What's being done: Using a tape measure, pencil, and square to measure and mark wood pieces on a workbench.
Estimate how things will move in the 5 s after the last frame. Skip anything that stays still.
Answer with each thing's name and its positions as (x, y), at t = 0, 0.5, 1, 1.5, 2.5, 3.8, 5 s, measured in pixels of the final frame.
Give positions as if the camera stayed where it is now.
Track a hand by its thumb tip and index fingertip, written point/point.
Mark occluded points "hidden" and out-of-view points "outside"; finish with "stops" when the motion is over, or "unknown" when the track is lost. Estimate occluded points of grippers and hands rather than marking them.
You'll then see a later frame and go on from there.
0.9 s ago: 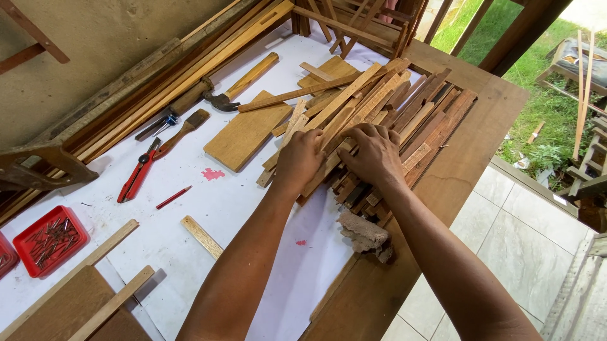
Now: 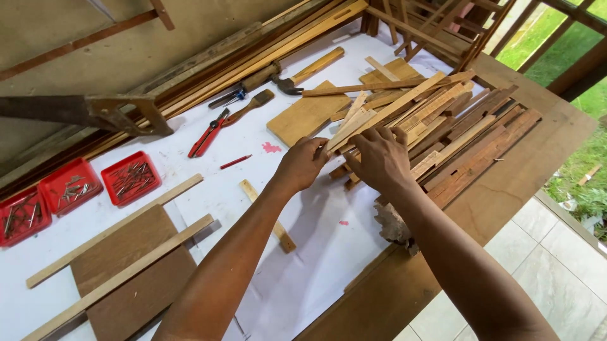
short pale wood strip: (353, 127) (317, 154) (140, 252) outside outside stops
dark brown wooden board: (133, 270) (133, 270) (133, 270) (133, 270) (138, 267) (198, 230) (199, 234)
long pale wood strip: (119, 279) (119, 279) (119, 279) (119, 279) (103, 285) (180, 242) (174, 248)
long pale wood strip: (119, 228) (119, 228) (119, 228) (119, 228) (119, 228) (119, 228) (142, 228)
left hand: (331, 151)/(325, 143) (290, 181)/(287, 169) (110, 285)/(104, 269) outside (140, 304)/(105, 262) (189, 256)/(167, 237) (152, 228)/(153, 217)
right hand: (346, 155)/(353, 142) (345, 141)/(335, 120) (153, 254)/(141, 243) outside (165, 277)/(164, 224) (216, 234)/(215, 193) (209, 189)/(209, 184)

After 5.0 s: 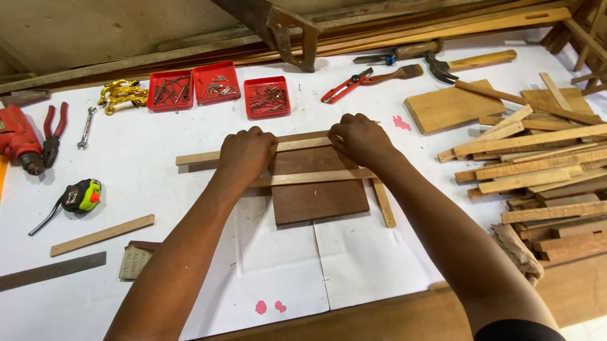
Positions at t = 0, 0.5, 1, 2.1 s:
light yellowish wooden board: (454, 105) (454, 105) (461, 113) (426, 112)
left hand: (268, 152)/(272, 144) (341, 164)/(341, 142) (423, 148)/(424, 114) (405, 70)/(398, 103)
right hand: (332, 142)/(333, 137) (365, 160)/(363, 141) (444, 139)/(438, 116) (409, 145)/(439, 76)

